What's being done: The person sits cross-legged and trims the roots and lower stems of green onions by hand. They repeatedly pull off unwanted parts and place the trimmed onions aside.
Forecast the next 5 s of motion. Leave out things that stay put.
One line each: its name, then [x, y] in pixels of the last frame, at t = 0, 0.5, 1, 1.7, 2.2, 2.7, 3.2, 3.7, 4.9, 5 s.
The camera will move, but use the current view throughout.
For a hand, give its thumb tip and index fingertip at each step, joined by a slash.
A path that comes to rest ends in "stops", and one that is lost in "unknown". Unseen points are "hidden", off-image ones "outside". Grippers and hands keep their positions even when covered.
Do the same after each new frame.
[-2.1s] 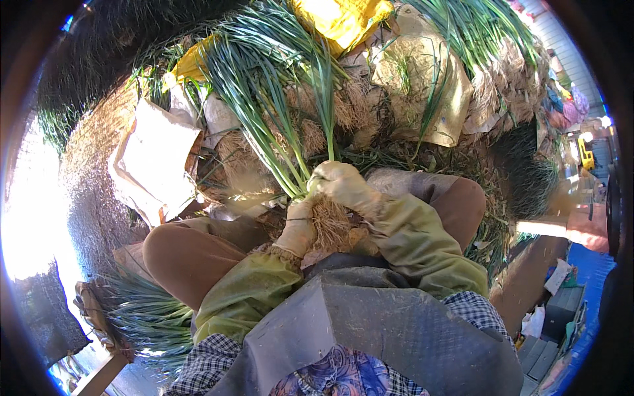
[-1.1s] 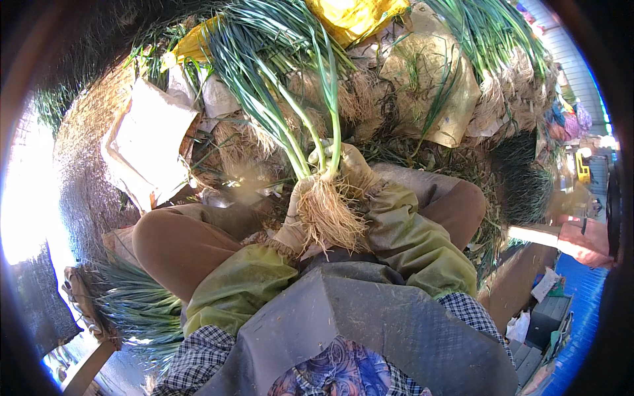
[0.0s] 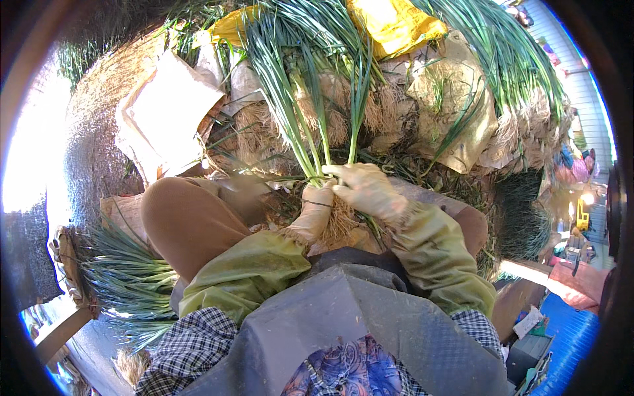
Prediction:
bunch of green onions: [312, 129] [311, 129] [316, 129] [317, 125] [306, 113] [277, 113] [280, 126] [291, 123] [299, 124] [299, 124]
handful of green onions: hidden hidden hidden [352, 59] [358, 57] [366, 34] [326, 93] [323, 95] [357, 67] [357, 67]
left hand: [327, 177]/[328, 173] [338, 181]/[335, 180] [328, 175]/[328, 177] [340, 188]/[346, 187] [337, 178]/[349, 176] [326, 169]/[331, 166] [321, 171]/[327, 169] [322, 168]/[333, 168] [340, 177]/[346, 178] [341, 178]/[347, 177]
right hand: [340, 183]/[332, 165] [359, 160]/[355, 162] [362, 187]/[364, 180] [350, 162]/[345, 167] [367, 104]/[376, 99] [418, 72]/[420, 70] [332, 169]/[333, 163] [327, 145]/[313, 148] [367, 131]/[357, 139] [377, 128]/[365, 137]

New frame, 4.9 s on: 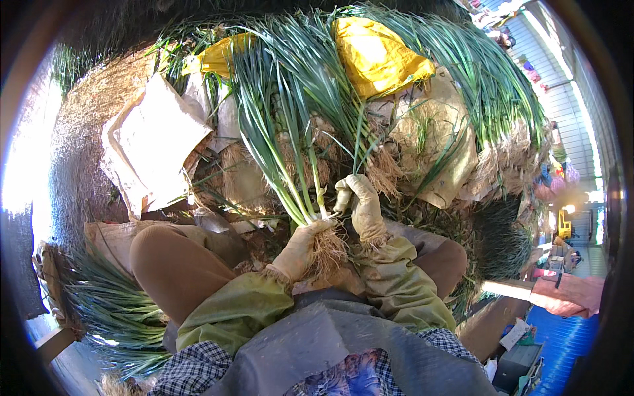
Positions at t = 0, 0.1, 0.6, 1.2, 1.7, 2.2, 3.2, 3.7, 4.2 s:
loose green onion leaves: [357, 166] [360, 169] [375, 159] [380, 167] [377, 167] [375, 168] [351, 202] [354, 135] [356, 188]
left hand: [324, 222]/[330, 222] [326, 223]/[331, 221] [325, 221]/[336, 223] [320, 226]/[328, 224] [316, 224]/[320, 223] [320, 227]/[331, 223] [318, 219]/[329, 218] [307, 218]/[326, 213] [313, 220]/[320, 219]
right hand: [352, 176]/[341, 184] [361, 174]/[349, 182] [377, 168]/[365, 168] [382, 173]/[369, 175] [312, 198]/[319, 197] [358, 179]/[352, 187] [341, 165]/[330, 175] [344, 143]/[333, 153] [345, 187]/[341, 195]

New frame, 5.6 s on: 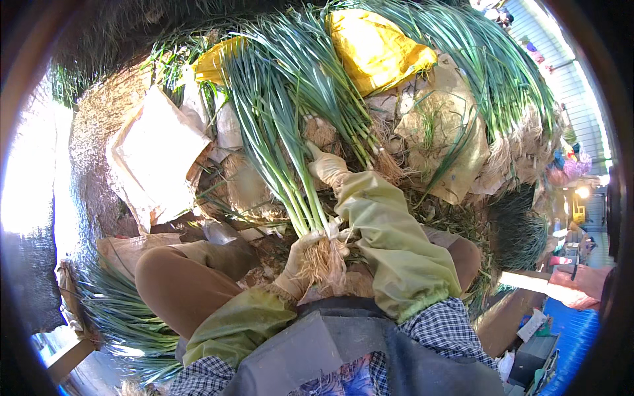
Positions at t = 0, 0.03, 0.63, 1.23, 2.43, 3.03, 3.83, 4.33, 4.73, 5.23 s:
bunch of green onions: [285, 173] [284, 172] [289, 175] [297, 176] [282, 175] [287, 179] [290, 182] [300, 181] [300, 181] [292, 183]
left hand: [317, 233]/[337, 227] [315, 235]/[336, 228] [322, 234]/[335, 228] [324, 242]/[339, 235] [320, 223]/[329, 215] [329, 228]/[336, 222] [326, 231]/[334, 226] [329, 233]/[339, 228] [329, 232]/[337, 224] [326, 230]/[334, 229]
right hand: [315, 164]/[315, 143] [310, 161]/[309, 142] [466, 116]/[462, 108] [342, 139]/[341, 139] [340, 201]/[339, 200] [332, 184]/[343, 188] [330, 206]/[336, 210] [358, 181]/[352, 187] [344, 181]/[344, 182] [375, 217]/[377, 229]

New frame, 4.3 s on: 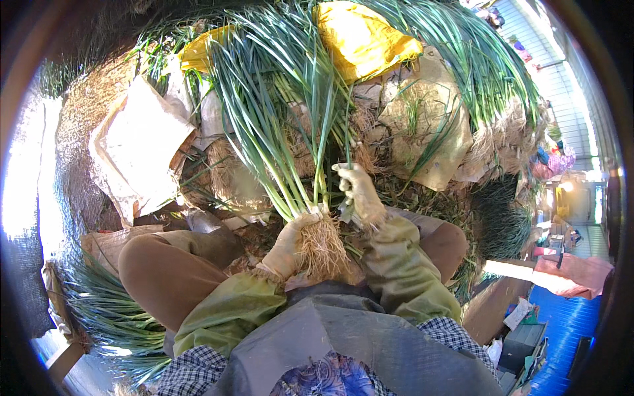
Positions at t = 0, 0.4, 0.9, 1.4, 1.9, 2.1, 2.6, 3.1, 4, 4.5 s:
bunch of green onions: [285, 166] [284, 166] [277, 168] [285, 164] [278, 162] [283, 161] [257, 158] [272, 159] [285, 159] [281, 161]
handful of green onions: [332, 104] [332, 104] [332, 104] [332, 104] [332, 104] [325, 105] [315, 100] hidden hidden hidden
left hand: [314, 218]/[324, 212] [314, 217]/[322, 209] [312, 215]/[320, 214] [316, 216]/[327, 213] [310, 216]/[321, 211] [312, 219]/[326, 209] [304, 208]/[311, 192] [315, 216]/[322, 211] [316, 219]/[327, 214] [303, 212]/[315, 211]
right hand: [342, 166]/[337, 172] [329, 166]/[329, 167] [362, 199]/[364, 211] [314, 192]/[311, 200] [351, 159]/[352, 150] [353, 155]/[360, 158] [352, 157]/[347, 159] [310, 168]/[315, 171] [334, 158]/[330, 160] [321, 207]/[320, 196]

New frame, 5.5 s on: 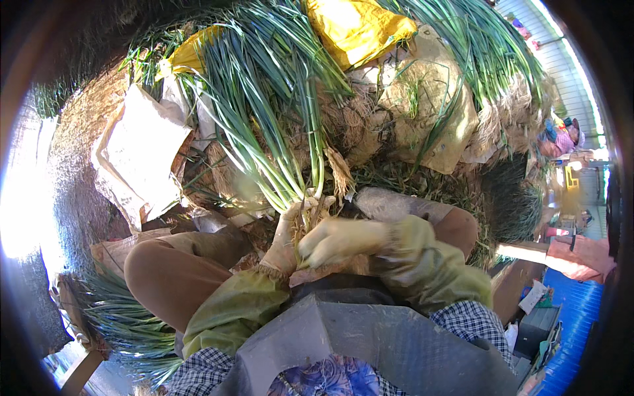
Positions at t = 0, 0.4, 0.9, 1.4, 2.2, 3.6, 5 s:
left hand: [304, 209]/[314, 197] [294, 209]/[318, 196] [312, 205]/[323, 205] [310, 209]/[322, 208] [305, 205]/[317, 203] [315, 212]/[325, 206] [314, 206]/[328, 201]
right hand: [318, 260]/[316, 261] [420, 138]/[414, 137] [334, 157]/[342, 157] [320, 174]/[319, 168] [320, 207]/[325, 205] [333, 189]/[327, 181] [329, 176]/[324, 180]

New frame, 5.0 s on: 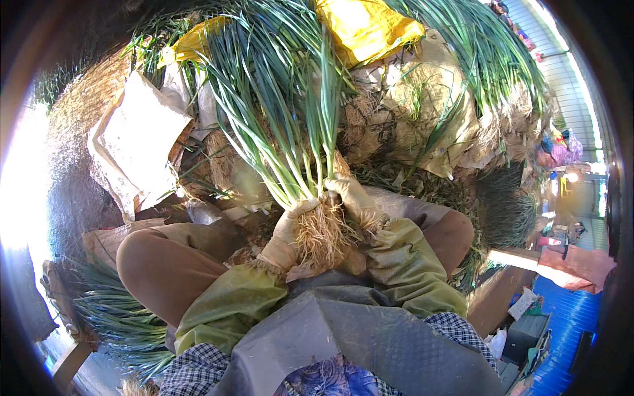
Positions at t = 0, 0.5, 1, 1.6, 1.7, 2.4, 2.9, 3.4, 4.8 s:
bunch of green onions: [289, 153] [292, 154] [295, 153] [266, 145] [265, 146] [276, 151] [265, 144] [269, 147] [270, 139]
small clump of green onions: hidden hidden [318, 94] [307, 81] [329, 77] [327, 106] [357, 114] hidden hidden
left hand: [313, 201]/[327, 197] [318, 202]/[333, 200] [312, 204]/[333, 199] [294, 193]/[315, 181] [299, 190]/[316, 176] [305, 197]/[323, 187] [291, 190]/[312, 174] [284, 195]/[310, 177] [276, 198]/[322, 181]
right hand: [328, 172]/[323, 176] [335, 156]/[342, 149] [335, 137]/[340, 141] [340, 130]/[333, 135] [360, 128]/[371, 124] [338, 146]/[327, 150] [381, 150]/[375, 161] [308, 124]/[293, 132] [328, 98]/[324, 100]

